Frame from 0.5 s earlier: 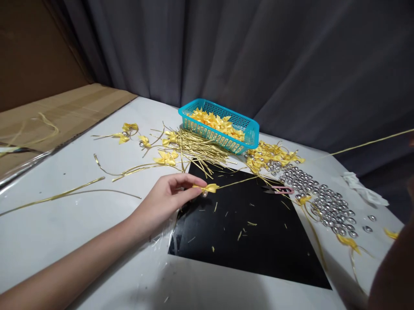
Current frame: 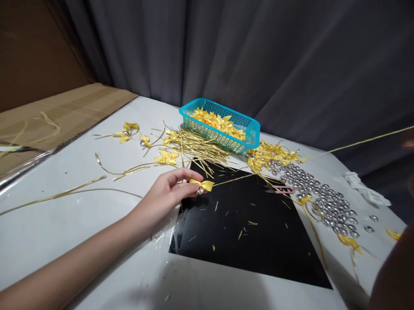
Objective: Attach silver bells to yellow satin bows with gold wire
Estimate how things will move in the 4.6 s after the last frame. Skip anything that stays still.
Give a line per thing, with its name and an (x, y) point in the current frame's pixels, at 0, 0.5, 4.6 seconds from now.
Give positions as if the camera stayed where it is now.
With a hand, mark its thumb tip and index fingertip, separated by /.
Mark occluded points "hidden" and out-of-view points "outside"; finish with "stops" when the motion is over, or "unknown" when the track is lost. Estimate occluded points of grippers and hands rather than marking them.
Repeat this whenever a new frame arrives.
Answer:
small silver bell: (200, 191) (194, 194) (210, 196)
long gold wire thread: (330, 152) (284, 158) (277, 185)
left hand: (203, 183)/(203, 181) (195, 189)/(204, 186) (214, 197)/(212, 207)

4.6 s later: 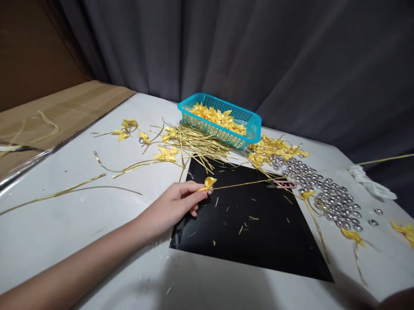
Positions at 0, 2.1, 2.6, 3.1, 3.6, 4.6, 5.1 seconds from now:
yellow satin bow: (208, 184) (217, 189) (213, 189) stops
small silver bell: (210, 192) (212, 207) stops
long gold wire thread: (278, 179) (233, 211) (223, 206) stops
left hand: (213, 193)/(211, 202) (215, 192)/(210, 196) (208, 194)/(201, 199) (208, 196)/(200, 198) (207, 193)/(199, 198) (209, 196)/(203, 199) (211, 192)/(209, 195)

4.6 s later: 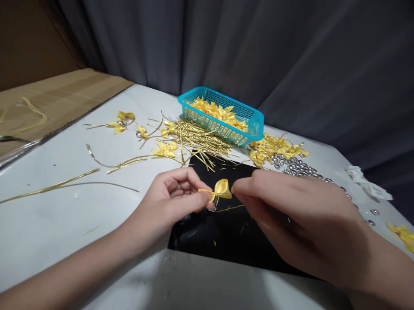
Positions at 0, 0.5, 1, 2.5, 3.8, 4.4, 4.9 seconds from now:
long gold wire thread: (230, 208) (229, 208) (228, 210) (220, 221) (220, 223) (220, 226) (216, 215)
left hand: (212, 195)/(207, 198) (215, 191)/(214, 194) (217, 193)/(202, 194) (219, 195)/(195, 165) (204, 205)/(217, 213) (199, 200)/(211, 203) (195, 198)/(202, 200)
right hand: (252, 204)/(243, 207) (256, 204)/(251, 219) (255, 204)/(236, 208) (234, 210)/(231, 221) (224, 211)/(223, 207) (224, 215)/(221, 207) (223, 216)/(218, 211)

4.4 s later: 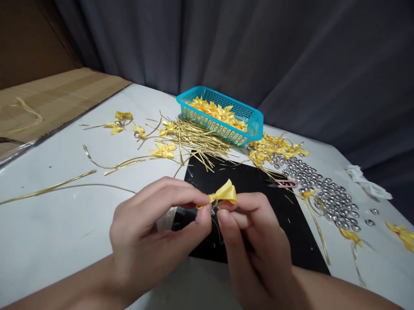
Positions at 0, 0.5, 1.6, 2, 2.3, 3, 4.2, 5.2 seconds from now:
yellow satin bow: (222, 195) (215, 189) (213, 190) (213, 190) (212, 189) (219, 191) (212, 186) (215, 182)
long gold wire thread: (219, 231) (215, 219) (219, 224) stops
left hand: (198, 203)/(210, 207) (193, 200)/(201, 203) (197, 195)/(203, 197) (197, 197)/(203, 196) (196, 198)/(201, 198) (197, 203)/(209, 206) (193, 195)/(201, 194) (195, 199)/(209, 204)
right hand: (224, 219)/(220, 211) (222, 219)/(217, 215) (227, 210)/(231, 229) (228, 208)/(233, 226) (226, 209)/(227, 222) (225, 211)/(224, 217) (225, 208)/(222, 212) (230, 210)/(220, 207)

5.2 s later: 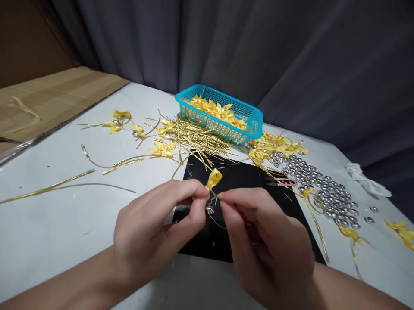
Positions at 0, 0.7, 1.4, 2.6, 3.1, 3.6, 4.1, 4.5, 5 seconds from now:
yellow satin bow: (213, 180) (214, 187) (230, 215) (224, 189) (226, 190) (226, 194) (217, 189) (201, 167) (196, 168)
small silver bell: (210, 210) (210, 210) (208, 209) hidden hidden hidden hidden (209, 210) (224, 186)
long gold wire thread: (218, 223) (214, 220) hidden (210, 235) (212, 234) (211, 239) (208, 236) (219, 224) (265, 189)
left hand: (193, 197)/(207, 203) (200, 191)/(217, 188) unknown
right hand: (228, 209)/(218, 205) (218, 206)/(212, 206) (228, 228)/(228, 226) (219, 203)/(212, 205) (220, 210)/(209, 220) (220, 213)/(211, 218) (208, 205)/(196, 209) (228, 180)/(222, 180) unknown

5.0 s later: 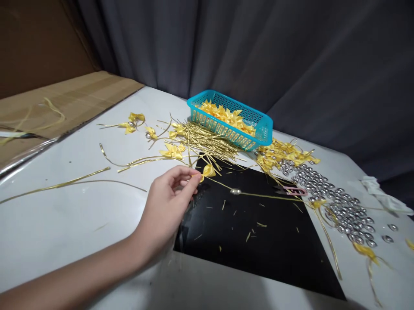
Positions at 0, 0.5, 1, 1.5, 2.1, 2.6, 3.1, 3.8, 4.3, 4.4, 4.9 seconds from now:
yellow satin bow: (208, 172) (220, 179) (224, 183) (224, 183) (219, 188) (220, 174) (230, 186) (237, 189) (233, 189) (235, 188) (239, 191)
small silver bell: (235, 191) hidden hidden hidden hidden hidden (211, 202) hidden hidden hidden hidden
long gold wire thread: (278, 198) (257, 206) (230, 213) (229, 207) (226, 208) (220, 201) (222, 209) (227, 224) hidden hidden hidden
left hand: (206, 174)/(203, 178) (217, 183)/(213, 184) (221, 186)/(219, 190) (221, 187)/(219, 190) (220, 190)/(216, 175) (206, 194)/(223, 182) (224, 220)/(230, 217) (207, 209)/(230, 213) (211, 217)/(236, 212) (208, 213)/(234, 207) (208, 223)/(243, 218)

